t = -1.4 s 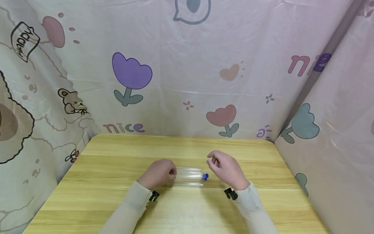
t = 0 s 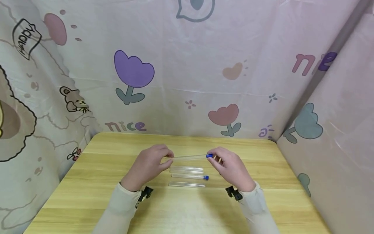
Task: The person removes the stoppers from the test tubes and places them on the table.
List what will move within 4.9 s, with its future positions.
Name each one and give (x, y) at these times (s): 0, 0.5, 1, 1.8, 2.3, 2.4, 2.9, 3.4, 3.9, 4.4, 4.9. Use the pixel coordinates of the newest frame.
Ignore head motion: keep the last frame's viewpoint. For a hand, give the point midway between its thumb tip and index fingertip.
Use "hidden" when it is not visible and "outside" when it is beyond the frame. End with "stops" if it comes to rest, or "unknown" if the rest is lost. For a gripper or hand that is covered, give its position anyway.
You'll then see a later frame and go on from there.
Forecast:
blue stopper: (210, 156) (210, 153) (210, 153) (210, 153) (211, 152) (210, 152) (210, 152) (209, 153) (207, 155) (205, 158) (204, 162)
right hand: (204, 159) (206, 157) (205, 155) (204, 156) (205, 155) (205, 155) (205, 154) (204, 156) (201, 159) (199, 162) (199, 166)

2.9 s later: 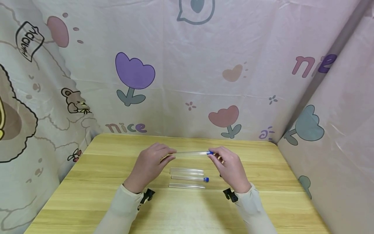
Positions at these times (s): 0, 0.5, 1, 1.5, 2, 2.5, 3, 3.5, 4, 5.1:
blue stopper: (210, 153) (209, 154) (207, 157) (205, 159) (204, 163) (206, 157) stops
right hand: (205, 156) (204, 157) (201, 160) (200, 163) (199, 167) (202, 160) stops

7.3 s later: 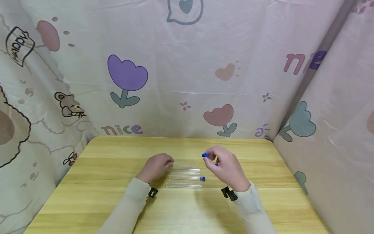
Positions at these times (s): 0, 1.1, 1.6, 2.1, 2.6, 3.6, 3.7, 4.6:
blue stopper: (206, 155) (205, 154) (205, 154) (207, 150) (204, 153) (224, 173) (225, 174) (223, 176)
left hand: (169, 166) (169, 169) (171, 160) (166, 154) (166, 155) (166, 160) (166, 161) (164, 158)
right hand: (201, 159) (200, 157) (200, 157) (203, 152) (200, 156) (221, 176) (221, 177) (210, 155)

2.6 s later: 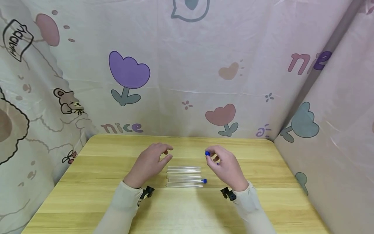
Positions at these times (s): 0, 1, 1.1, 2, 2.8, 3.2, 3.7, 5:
blue stopper: (208, 153) (227, 173) (227, 174) (226, 176) hidden hidden hidden hidden
clear test tube: (186, 181) (186, 181) (186, 181) (186, 181) (186, 181) (186, 181) (187, 180) (187, 154)
blue stopper: (205, 181) (205, 181) (205, 181) (205, 181) (205, 181) (205, 181) (205, 180) (206, 154)
left hand: (168, 155) (168, 160) (168, 161) (166, 158) (171, 164) (177, 179) (175, 180) (174, 157)
right hand: (203, 156) (223, 176) (223, 177) (213, 155) (210, 159) (207, 162) (206, 164) (200, 157)

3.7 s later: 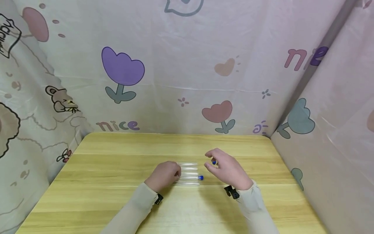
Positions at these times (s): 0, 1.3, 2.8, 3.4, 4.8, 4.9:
clear test tube: (183, 177) (183, 153) stops
blue stopper: (201, 178) (202, 152) stops
left hand: (171, 178) (169, 155) (166, 156) stops
right hand: (202, 162) (196, 155) stops

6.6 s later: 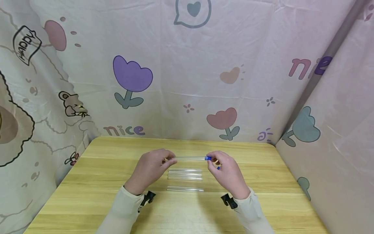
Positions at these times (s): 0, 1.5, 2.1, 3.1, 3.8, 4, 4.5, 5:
clear test tube: (189, 159) (187, 160) (185, 162) (186, 161) (184, 164) (184, 171) (185, 179) (186, 181)
blue stopper: (209, 159) (206, 163) (204, 165) (206, 163) stops
left hand: (172, 163) (170, 162) (168, 162) (169, 163) (168, 167) (168, 174) (171, 178) (172, 182)

